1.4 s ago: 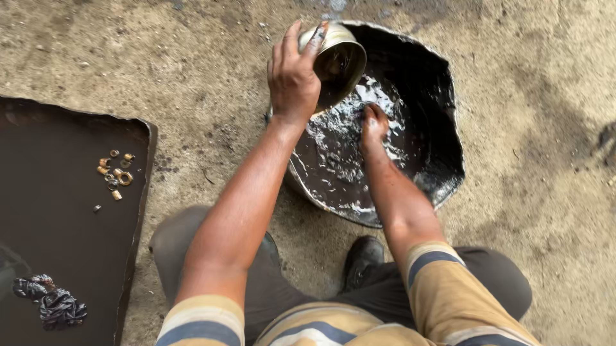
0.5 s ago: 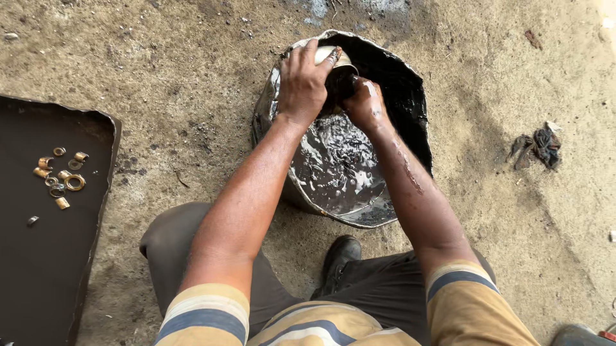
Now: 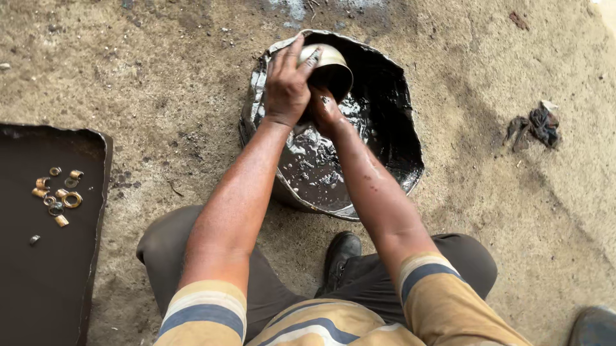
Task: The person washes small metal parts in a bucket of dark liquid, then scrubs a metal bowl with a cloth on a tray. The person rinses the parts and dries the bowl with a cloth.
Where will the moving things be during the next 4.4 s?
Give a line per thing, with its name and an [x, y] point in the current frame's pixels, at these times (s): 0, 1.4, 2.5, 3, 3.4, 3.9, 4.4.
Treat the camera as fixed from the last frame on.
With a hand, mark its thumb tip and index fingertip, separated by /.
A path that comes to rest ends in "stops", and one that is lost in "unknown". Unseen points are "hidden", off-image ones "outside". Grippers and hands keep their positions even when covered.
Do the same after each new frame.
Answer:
metal bowl: [325, 75] [339, 78] [324, 74] [317, 99] [331, 112] [346, 137] [346, 93]
black oil-soaked rag: [308, 117] [323, 139] [328, 148] hidden hidden hidden [344, 172]
left hand: [303, 64]/[319, 54] [316, 60]/[337, 52] [304, 92]/[308, 90] [310, 113]/[302, 110] [315, 129]/[292, 113] [319, 139]/[329, 111] [326, 107]/[331, 118]
right hand: [308, 86]/[302, 81] [317, 139]/[313, 138] [349, 148]/[347, 142] [353, 142]/[369, 123] [367, 112]/[371, 96] [370, 108]/[353, 112] [343, 137]/[345, 137]

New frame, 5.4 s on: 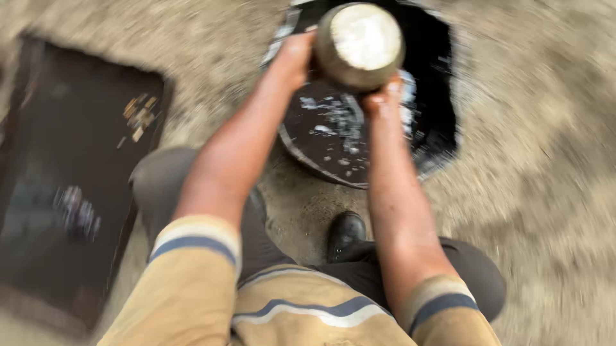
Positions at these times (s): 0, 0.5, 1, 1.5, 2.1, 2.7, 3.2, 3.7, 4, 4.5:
metal bowl: [359, 47] [331, 26] [194, 79] [131, 136] [129, 160] [134, 157] [112, 160] stops
dark patterned wet cloth: [77, 211] [77, 211] [77, 211] [96, 187] [93, 188] [59, 189] [65, 164] [54, 169] [33, 174] [92, 194]
left hand: [319, 27]/[337, 31] [278, 17]/[276, 19] [74, 137]/[61, 134] [136, 184]/[114, 183] [124, 200]/[104, 196] [79, 185]/[75, 186] [90, 153]/[80, 155] [93, 158]/[102, 161] [63, 152]/[71, 160] [133, 197]/[122, 191]
right hand: [397, 55]/[382, 43] [370, 20]/[340, 5] [215, 35]/[203, 44] [152, 163]/[157, 154] [163, 172]/[157, 176] [154, 167]/[153, 166] [82, 165]/[83, 173] [74, 141]/[74, 162] [66, 142]/[68, 170] [136, 189]/[140, 180]

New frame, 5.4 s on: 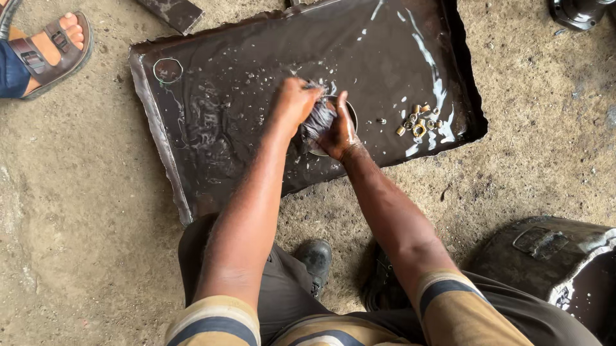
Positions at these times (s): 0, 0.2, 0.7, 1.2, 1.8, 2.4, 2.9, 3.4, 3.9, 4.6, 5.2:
metal bowl: [330, 125] [330, 125] [337, 133] [336, 132] [340, 130] [343, 129] [338, 129] [329, 136] [328, 131] [334, 137] [330, 112]
dark patterned wet cloth: [318, 120] [321, 124] [329, 123] [329, 129] [337, 121] [334, 118] [330, 121] [325, 128] [318, 147] [331, 137] [335, 124]
left hand: [320, 89]/[316, 95] [311, 98]/[306, 98] [305, 138]/[304, 117] [306, 131]/[305, 114] [310, 134]/[308, 114] [311, 131]/[310, 114] [311, 132]/[308, 107] [304, 128]/[310, 106] [298, 119]/[298, 99] [311, 104]/[315, 104] [313, 95]/[320, 73]
right hand: [348, 90]/[310, 97] [327, 112]/[328, 108] [329, 138]/[338, 122] [340, 135]/[331, 123] [338, 150]/[334, 130] [325, 125]/[347, 110] [339, 130]/[336, 107] [324, 161]/[317, 133] [313, 130]/[304, 131] [321, 105]/[322, 88] [343, 121]/[343, 128]

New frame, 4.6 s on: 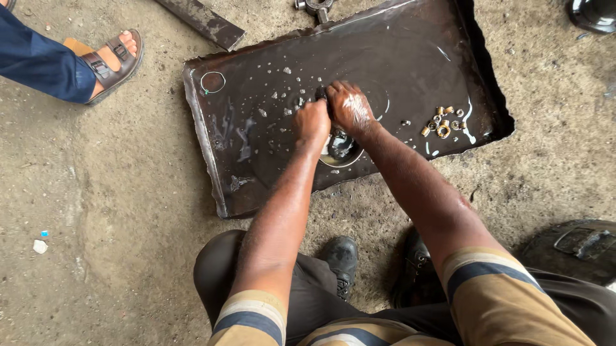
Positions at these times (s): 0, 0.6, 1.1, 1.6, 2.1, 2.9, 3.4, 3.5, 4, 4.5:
metal bowl: [340, 137] [337, 116] [329, 121] [341, 116] [336, 84] [338, 85] [349, 124] [353, 125] [344, 87] [386, 72]
dark patterned wet cloth: [337, 137] [341, 132] [337, 115] [343, 119] [332, 101] [333, 108] [356, 120] [358, 116] [343, 116] [380, 103]
left hand: [319, 108]/[323, 109] [321, 98]/[328, 79] [302, 98]/[307, 78] [310, 89]/[316, 72] [297, 76]/[297, 61] [301, 74]/[306, 55] [327, 87]/[334, 75] [331, 86]/[339, 73] [308, 82]/[307, 64] [372, 124]/[370, 86]
right hand: [328, 108]/[329, 93] [349, 129]/[349, 135] [353, 104]/[354, 87] [344, 81]/[349, 73] [354, 101]/[358, 102] [349, 104]/[351, 106] [357, 91]/[358, 83] [355, 86]/[358, 76] [351, 107]/[345, 109] [393, 105]/[380, 99]

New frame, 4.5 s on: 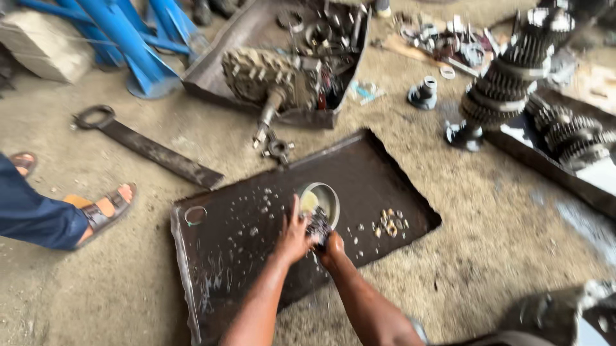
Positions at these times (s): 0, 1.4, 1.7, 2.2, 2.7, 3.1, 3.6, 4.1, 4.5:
metal bowl: [319, 207] [314, 253] [319, 248] [320, 240] [317, 252] [324, 222] [306, 246] [314, 260] [313, 264]
dark patterned wet cloth: [319, 228] [254, 270] [271, 264] [298, 249] [297, 239] [297, 242] [291, 267] [261, 264] [291, 257]
left hand: [314, 243]/[306, 216] [281, 270]/[268, 258] [273, 271]/[266, 264] [328, 244]/[322, 236] [293, 233]/[299, 238] [313, 229]/[305, 223] [280, 241]/[278, 242] [280, 271]/[279, 267] [288, 250]/[285, 254]
right hand: [331, 228]/[320, 226] [312, 282]/[307, 277] [307, 262]/[310, 268] [338, 235]/[333, 241] [337, 228]/[333, 234] [345, 220]/[335, 228] [306, 247]/[313, 250] [329, 281]/[325, 277] [332, 273]/[336, 259]

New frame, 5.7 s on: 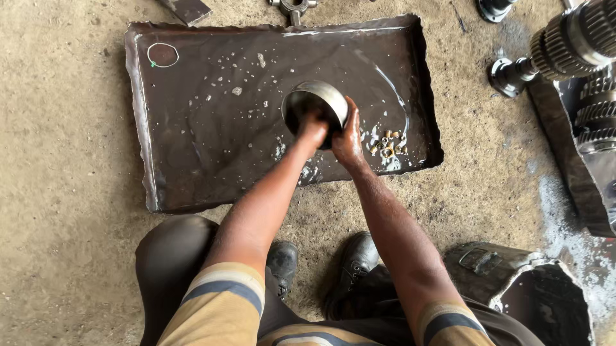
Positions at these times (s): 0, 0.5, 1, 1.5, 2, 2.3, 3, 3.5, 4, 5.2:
metal bowl: [314, 113] [316, 113] [335, 100] [332, 116] [337, 129] [336, 109] [346, 103] [356, 96] [394, 49] [444, 216]
dark patterned wet cloth: [309, 113] [309, 110] [343, 100] [310, 96] [333, 96] [310, 95] [320, 98] [306, 142] [303, 134] [320, 145]
left hand: [328, 123]/[324, 108] [341, 114]/[343, 104] [337, 111]/[349, 99] [303, 103]/[302, 87] [333, 85]/[340, 79] [308, 99]/[309, 86] [322, 106]/[321, 93] [301, 147]/[302, 126] [311, 133]/[310, 129] [320, 125]/[319, 124]
right hand: [338, 130]/[347, 95] [334, 125]/[349, 95] [358, 107]/[368, 92] [355, 112]/[355, 80] [343, 109]/[353, 85] [361, 105]/[363, 79] [360, 105]/[368, 75] [386, 103]/[383, 77] [425, 62]/[440, 44] [464, 211]/[462, 213]

